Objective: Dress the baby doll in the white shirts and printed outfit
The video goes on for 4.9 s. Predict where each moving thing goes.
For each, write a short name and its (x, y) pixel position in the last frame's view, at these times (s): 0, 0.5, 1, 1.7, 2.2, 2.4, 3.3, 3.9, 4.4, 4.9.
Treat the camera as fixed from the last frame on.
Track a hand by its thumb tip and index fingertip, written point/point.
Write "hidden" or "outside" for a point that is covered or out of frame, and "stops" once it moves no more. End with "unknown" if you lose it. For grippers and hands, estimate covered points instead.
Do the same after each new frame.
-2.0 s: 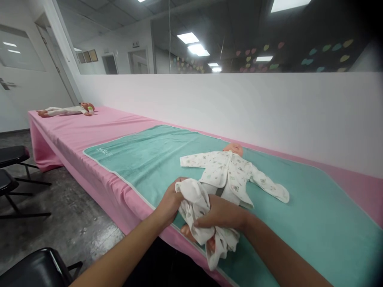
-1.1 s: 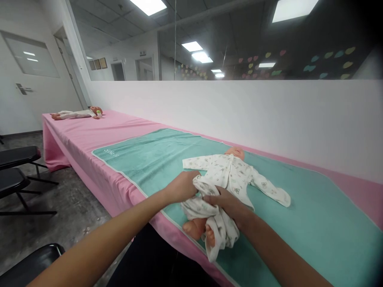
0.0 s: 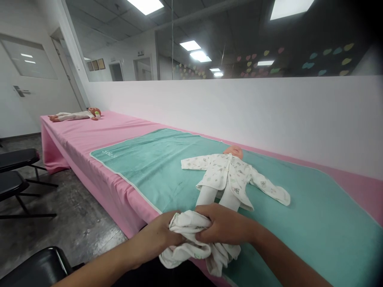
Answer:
white printed baby pants: (194, 241) (194, 243) (192, 261) (193, 270) (192, 233) (194, 228) (209, 220) (211, 215) (212, 213) (211, 208)
white printed baby shirt: (228, 174) (228, 174) (228, 174) (228, 174) (228, 174) (228, 174) (228, 174) (228, 174) (228, 174) (227, 160)
left hand: (189, 241)/(194, 231) (187, 240)/(190, 244) (187, 256)/(190, 264) (187, 281)/(199, 269) (178, 227)/(184, 209) (184, 222)/(187, 222) (197, 217)/(196, 195) (197, 181)/(202, 188) (215, 187)/(221, 187) (209, 181)/(215, 165)
right hand: (202, 241)/(203, 231) (204, 254)/(198, 232) outside/(208, 269) outside/(221, 280) (204, 233)/(206, 231) (200, 226)/(207, 227) (212, 219)/(207, 214) (225, 190)/(220, 194) (229, 183)/(226, 182) (226, 191)/(222, 180)

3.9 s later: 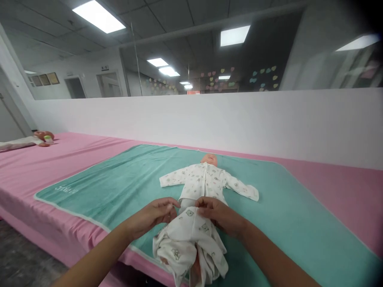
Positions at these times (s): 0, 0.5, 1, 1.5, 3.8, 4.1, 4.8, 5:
white printed baby pants: (190, 239) (194, 234) (193, 227) (196, 225) (200, 219) (196, 217) (201, 219) (200, 219)
white printed baby shirt: (205, 181) (205, 181) (202, 172) (203, 174) (200, 171) stops
left hand: (173, 205)/(180, 210) (194, 204)/(199, 203) (189, 196)/(192, 179) (194, 200)/(202, 187) (195, 187)/(201, 187) (193, 186)/(200, 188) (188, 182)/(190, 183) (188, 188)/(189, 183)
right hand: (200, 208)/(197, 212) (205, 196)/(204, 196) (205, 205)/(200, 193) (209, 202)/(207, 183) unknown

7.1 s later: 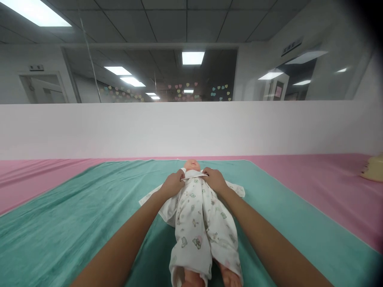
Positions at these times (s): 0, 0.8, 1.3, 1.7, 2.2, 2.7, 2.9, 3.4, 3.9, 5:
white printed baby pants: (201, 222) (201, 216) (198, 214) (200, 218) (200, 219) (200, 217) (201, 218) (200, 221) (200, 224) (193, 215)
left hand: (181, 182)/(183, 179) (184, 179)/(185, 173) (181, 172)/(182, 174) (180, 182)/(182, 183) (182, 188)/(180, 192) (184, 186)/(181, 187) (185, 186)/(183, 188) (189, 191)/(192, 191) (188, 188)/(189, 187) (178, 180)/(181, 177)
right hand: (202, 176)/(203, 176) (200, 176)/(195, 172) (199, 169)/(202, 175) (203, 175)/(204, 174) (209, 182)/(211, 191) (211, 193)/(205, 188) (210, 192)/(204, 188) (209, 192)/(203, 192) (207, 192)/(203, 189) (210, 181)/(205, 183)

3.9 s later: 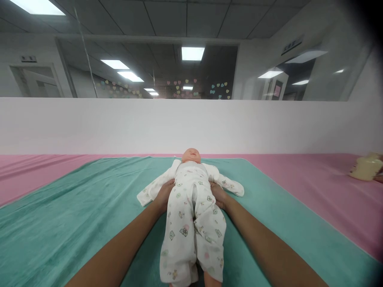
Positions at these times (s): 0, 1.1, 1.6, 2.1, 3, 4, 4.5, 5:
white printed baby pants: (193, 218) (188, 211) (188, 210) (190, 211) (190, 212) (192, 209) (191, 209) (198, 208)
left hand: (183, 185)/(184, 184) (174, 177)/(176, 174) (166, 171)/(167, 177) (176, 174)/(177, 173) (180, 168)/(181, 170) (177, 189)/(177, 175) (175, 188)/(174, 182) (182, 206)/(186, 206)
right hand: (202, 188)/(198, 185) (204, 178)/(200, 180) unknown

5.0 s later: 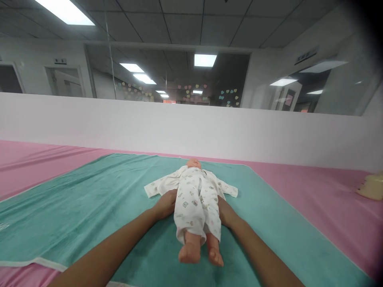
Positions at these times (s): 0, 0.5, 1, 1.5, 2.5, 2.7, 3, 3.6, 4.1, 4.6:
white printed baby pants: (197, 203) (193, 200) (190, 201) (192, 209) (191, 204) (192, 208) (188, 217) (190, 212) (191, 210) (189, 231)
left hand: (183, 200)/(187, 201) (180, 197)/(181, 198) (185, 201)/(189, 200) (172, 205)/(171, 209) (173, 257)/(182, 245) (166, 260)/(174, 252) (139, 279)/(158, 261) (185, 276)/(194, 271) (196, 274)/(204, 260) outside
right hand: (208, 208)/(202, 198) (200, 204)/(198, 196) (199, 211)/(195, 203) (218, 209)/(211, 211) (186, 256)/(181, 250) (186, 270)/(181, 271) outside (214, 260)/(210, 257) outside outside

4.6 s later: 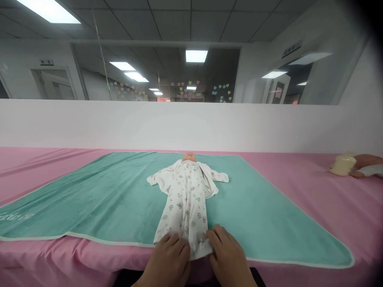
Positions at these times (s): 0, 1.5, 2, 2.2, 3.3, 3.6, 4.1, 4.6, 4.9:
left hand: (183, 257)/(186, 260) (165, 171)/(164, 171) (180, 168)/(182, 170) (187, 172)/(190, 175) (188, 166)/(189, 162) (186, 167)/(189, 163) (187, 162)/(187, 164) (187, 157)/(186, 160) (190, 158)/(190, 159)
right hand: (218, 252)/(207, 243) (210, 176)/(212, 183) (209, 180)/(212, 182) (208, 179)/(210, 183) (194, 179)/(191, 176) (195, 179)/(192, 189) (189, 163)/(192, 164) (192, 155)/(192, 159) (191, 157)/(193, 161)

